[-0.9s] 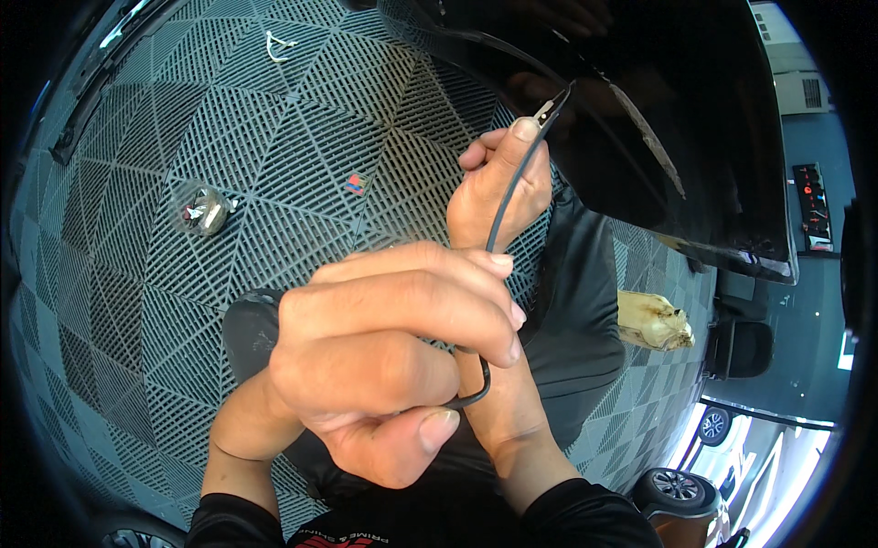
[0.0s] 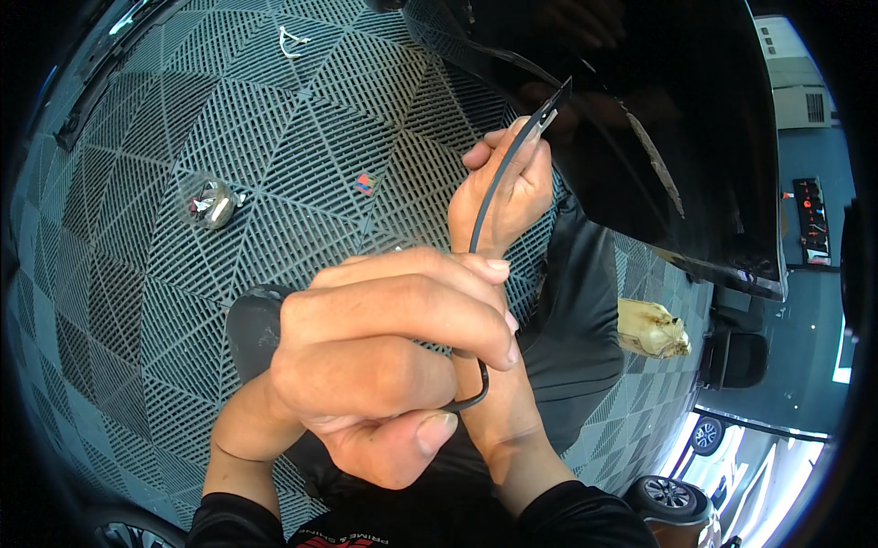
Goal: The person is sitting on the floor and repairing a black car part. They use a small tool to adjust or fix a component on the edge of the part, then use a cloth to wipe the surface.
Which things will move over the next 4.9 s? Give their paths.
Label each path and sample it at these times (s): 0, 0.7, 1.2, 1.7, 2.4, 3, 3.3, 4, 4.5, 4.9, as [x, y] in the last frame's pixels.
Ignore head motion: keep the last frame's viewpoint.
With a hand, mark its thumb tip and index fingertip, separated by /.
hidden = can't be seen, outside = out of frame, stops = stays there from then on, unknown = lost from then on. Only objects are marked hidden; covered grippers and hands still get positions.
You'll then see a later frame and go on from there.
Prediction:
metal utility knife: [545, 122] [538, 117] [515, 111] [463, 217] [505, 265] [489, 271] [483, 272] [470, 270] [462, 221] [551, 218]
thin black trim strip: [475, 241] [469, 240] [441, 235] [226, 340] hidden hidden [223, 214] [233, 123] stops
left hand: [457, 435]/[437, 400] [448, 445]/[430, 401] [409, 440]/[401, 389] [179, 361]/[187, 344] [381, 171]/[393, 175] [289, 152]/[315, 166] [194, 202]/[230, 191] [114, 208]/[96, 203] [149, 330]/[150, 316] [381, 181]/[396, 164]
right hand: [522, 123]/[485, 147] [515, 119]/[482, 142] [495, 121]/[466, 136] [451, 229]/[449, 208] [498, 273]/[494, 254] [485, 280]/[479, 262] [478, 282]/[473, 264] [466, 282]/[461, 264] [452, 246]/[449, 207] [541, 226]/[534, 193]

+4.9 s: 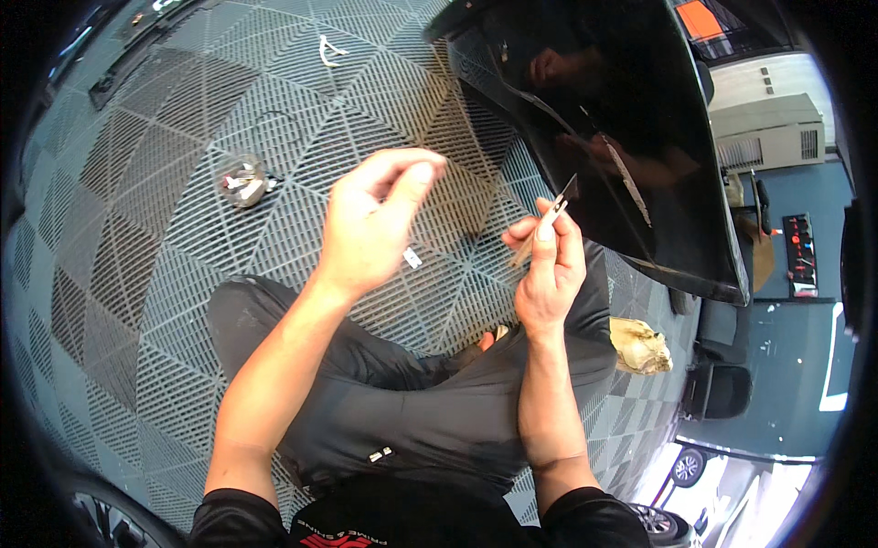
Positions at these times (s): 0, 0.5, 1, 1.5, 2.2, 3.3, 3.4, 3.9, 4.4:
metal utility knife: [549, 219] [537, 156] [544, 145] [540, 144] [544, 138] [544, 136] [544, 137] stops
left hand: [425, 169]/[436, 160] [530, 171]/[523, 146] [540, 157]/[534, 133] [536, 156]/[529, 137] [537, 150]/[531, 126] [537, 146]/[531, 124] [536, 147]/[531, 125] [533, 151]/[529, 131] [534, 150]/[530, 133]
right hand: [540, 225]/[536, 199] [523, 174]/[519, 149] [538, 163]/[506, 155] [534, 153]/[502, 150] [525, 156]/[493, 146] [520, 158]/[493, 146] [521, 161]/[494, 146] [525, 165]/[495, 148] [527, 166]/[497, 148]

